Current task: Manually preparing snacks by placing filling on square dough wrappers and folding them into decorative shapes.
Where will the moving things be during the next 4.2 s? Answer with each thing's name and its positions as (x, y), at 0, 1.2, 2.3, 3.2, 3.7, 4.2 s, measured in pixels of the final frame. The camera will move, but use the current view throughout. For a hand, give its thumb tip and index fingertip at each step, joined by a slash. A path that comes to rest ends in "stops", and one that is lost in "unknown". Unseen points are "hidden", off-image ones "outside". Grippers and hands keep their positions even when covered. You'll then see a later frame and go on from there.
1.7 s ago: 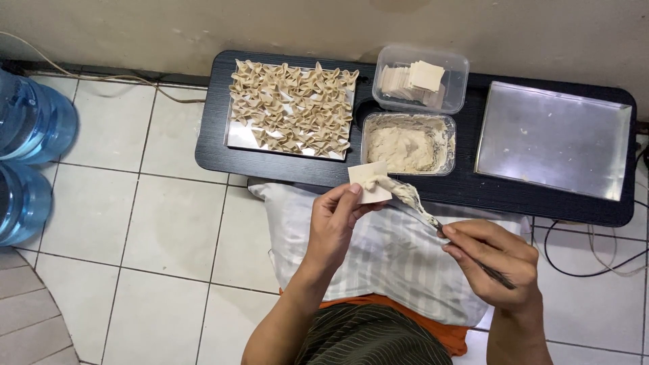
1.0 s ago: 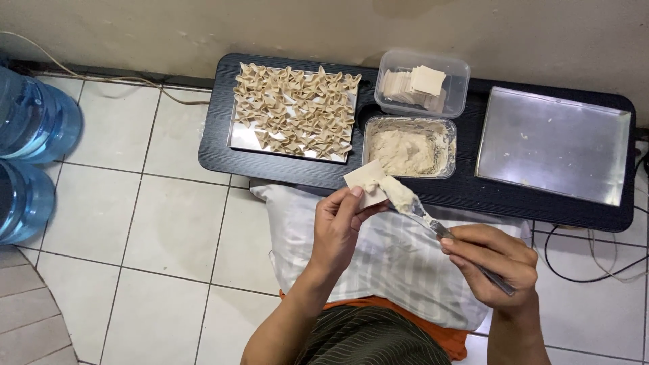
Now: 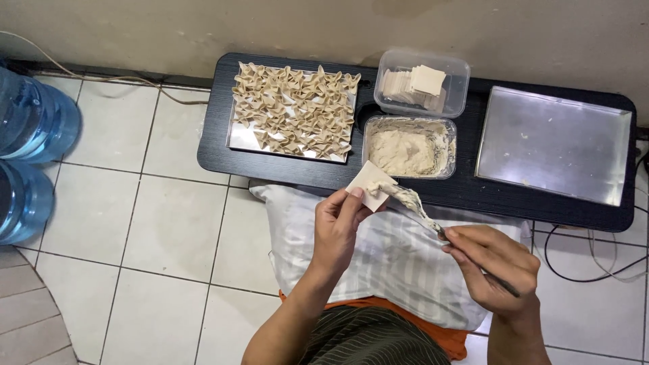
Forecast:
square dough wrapper with filling: (371, 187) (370, 182) (378, 187) (378, 187) (376, 186) (359, 179)
metal fork: (443, 234) (452, 235) (452, 220) (451, 219) (468, 214) (441, 172)
left hand: (358, 192)/(373, 200) (355, 185)/(367, 193) (364, 192)/(378, 186) (365, 192)/(379, 184) (361, 190)/(377, 188) (348, 185)/(352, 175)
right hand: (450, 248)/(449, 235) (458, 253)/(457, 244) (458, 242)/(455, 227) (457, 239)/(455, 224) (485, 233)/(479, 215) (444, 168)/(437, 168)

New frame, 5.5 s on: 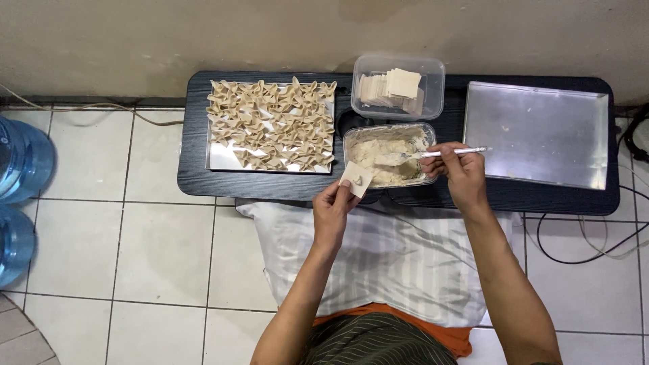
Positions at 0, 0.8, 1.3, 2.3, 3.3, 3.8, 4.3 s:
metal fork: (428, 154) (446, 152) (440, 158) (432, 153) (399, 173) (421, 153) (427, 152)
right hand: (445, 145)/(430, 149) (465, 143)/(448, 147) (452, 151)/(438, 152) (450, 144)/(435, 146) (403, 179)/(396, 174) (431, 144)/(417, 147) (445, 143)/(429, 145)

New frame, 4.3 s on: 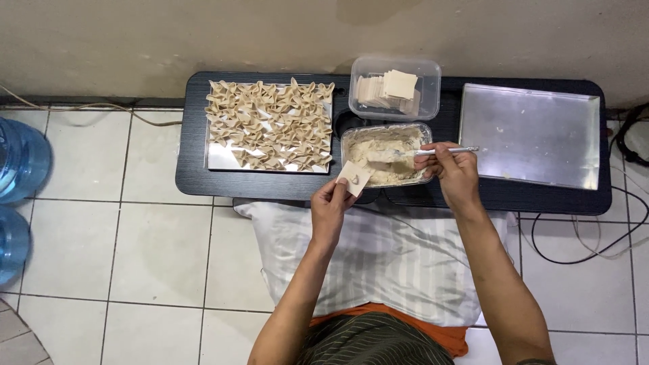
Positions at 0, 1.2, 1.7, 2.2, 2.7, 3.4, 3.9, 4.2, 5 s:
square dough wrapper with filling: (354, 178) (351, 178) (350, 175) (341, 175) (335, 175) (331, 177) (330, 178) (324, 184) (327, 189)
metal fork: (422, 153) (449, 137) (421, 165) (410, 184) (412, 195) (408, 202) (405, 206) (403, 213) (416, 215)
left hand: (344, 181)/(347, 175) (344, 180)/(347, 175) (341, 181)/(345, 172) (330, 183)/(335, 171) (328, 188)/(335, 178) (321, 190)/(337, 188) (320, 192)/(333, 180) (316, 200)/(329, 187) (320, 203)/(343, 199)
right hand: (440, 143)/(424, 146) (471, 128)/(452, 132) (444, 154)/(425, 158) (425, 183)/(414, 180) (426, 198)/(415, 190) (422, 207)/(408, 198) (419, 218)/(408, 209) (424, 226)/(413, 218) (430, 226)/(420, 220)

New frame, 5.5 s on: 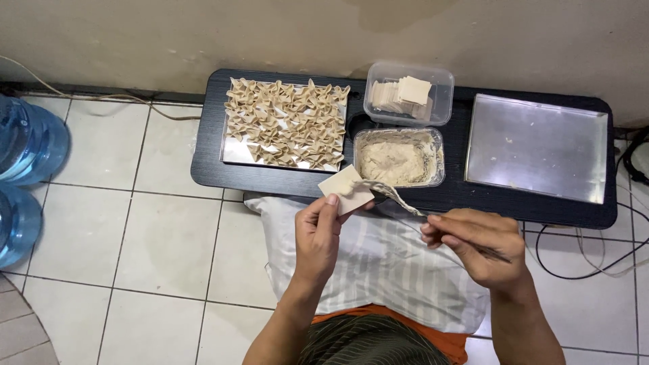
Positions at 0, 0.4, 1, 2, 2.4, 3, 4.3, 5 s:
metal fork: (426, 217) (431, 219) (439, 217) (432, 227) (440, 218) (434, 224) (434, 229) (436, 220)
left hand: (332, 198)/(340, 226) (329, 205)/(352, 209) (336, 202)/(357, 209) (336, 202)/(361, 199) (343, 205)/(357, 217) (344, 202)/(363, 207) (343, 207)/(362, 196) (337, 201)/(353, 203)
right hand: (441, 238)/(434, 221) (447, 241)/(442, 230) (456, 234)/(445, 218) (444, 252)/(436, 237) (454, 235)/(446, 222) (444, 244)/(440, 220) (445, 250)/(435, 235) (446, 248)/(440, 230)

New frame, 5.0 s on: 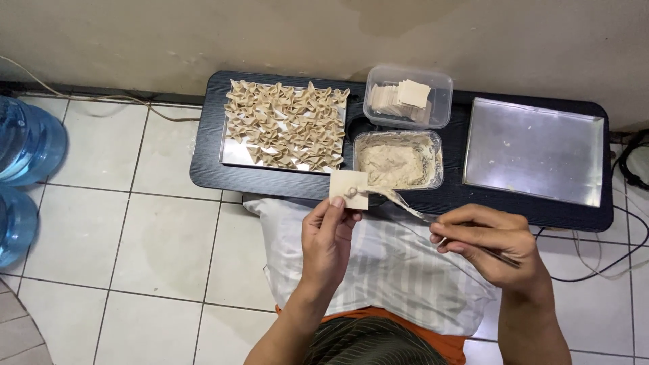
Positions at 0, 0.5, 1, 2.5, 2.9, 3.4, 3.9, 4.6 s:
metal fork: (435, 221) (431, 224) (436, 230) (433, 229) (427, 228) (430, 230) (433, 227) (423, 227)
left hand: (337, 201)/(353, 204) (343, 201)/(361, 200) (344, 205)/(359, 198) (339, 203)/(360, 200) (336, 202)/(359, 210) (336, 205)/(353, 220) (344, 207)/(364, 197) (329, 201)/(353, 200)

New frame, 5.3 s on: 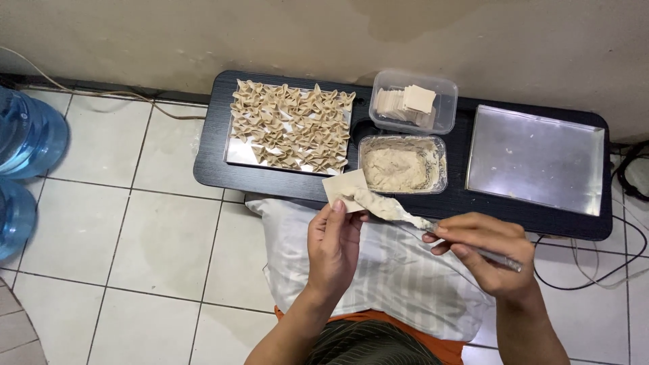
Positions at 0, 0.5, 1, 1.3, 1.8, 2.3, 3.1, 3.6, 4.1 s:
metal fork: (432, 228) (431, 232) (432, 232) (436, 231) (437, 235) (437, 231) (441, 230) (453, 241) (455, 191)
right hand: (452, 248)/(442, 235) (444, 253)/(437, 243) (448, 254)/(445, 242) (456, 253)/(448, 237) (453, 259)/(443, 242) (460, 255)/(443, 239) (456, 250)/(447, 238) (469, 261)/(463, 251) (464, 204)/(460, 190)

